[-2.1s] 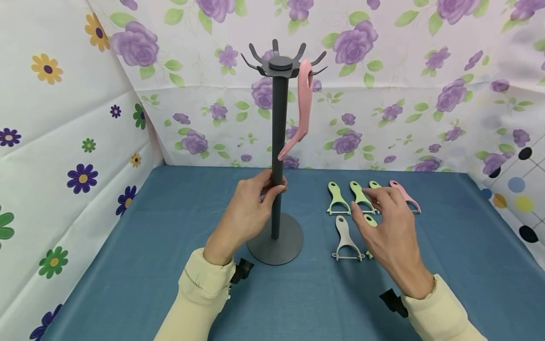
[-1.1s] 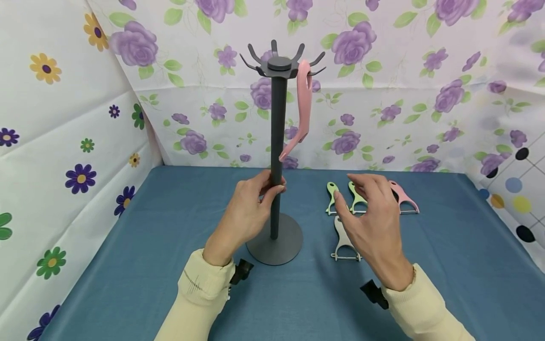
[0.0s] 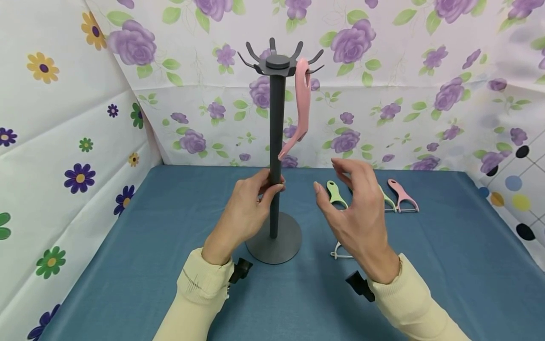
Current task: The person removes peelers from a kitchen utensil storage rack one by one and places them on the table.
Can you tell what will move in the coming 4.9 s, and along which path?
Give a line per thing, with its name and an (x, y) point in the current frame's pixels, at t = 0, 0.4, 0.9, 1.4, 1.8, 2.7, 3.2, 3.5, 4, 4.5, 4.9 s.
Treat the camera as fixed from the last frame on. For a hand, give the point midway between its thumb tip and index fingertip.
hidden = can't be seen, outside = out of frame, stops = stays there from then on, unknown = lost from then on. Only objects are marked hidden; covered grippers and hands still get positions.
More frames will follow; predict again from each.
pink peeler: (302, 107) (302, 107) (302, 107) (302, 107) (302, 107) (304, 108) (303, 107) (304, 106) (313, 99) (326, 97) (332, 108)
right hand: (319, 174) (312, 171) (307, 168) (303, 160) (299, 154) (286, 144) (287, 141) (289, 138) (294, 133) (304, 133) (313, 141)

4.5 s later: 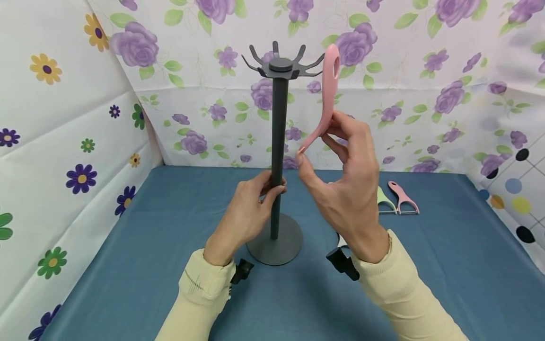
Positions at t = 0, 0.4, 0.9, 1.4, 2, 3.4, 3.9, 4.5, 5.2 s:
pink peeler: (328, 99) (334, 111) (347, 124) (355, 135) (362, 144) (384, 162) (389, 171) (398, 177) (405, 185)
right hand: (306, 136) (315, 143) (326, 150) (336, 158) (344, 166) (369, 182) (374, 188) (383, 194) (391, 201)

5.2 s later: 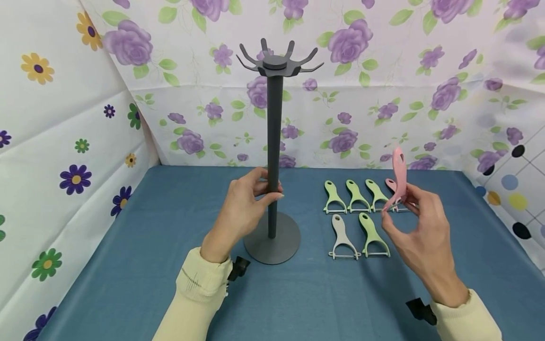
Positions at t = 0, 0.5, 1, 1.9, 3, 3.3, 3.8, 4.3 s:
pink peeler: (401, 183) (403, 188) (405, 194) (409, 208) (403, 221) (402, 224) (399, 227) hidden
right hand: (388, 199) (389, 204) (393, 209) (400, 223) (395, 235) (396, 237) (394, 240) unknown

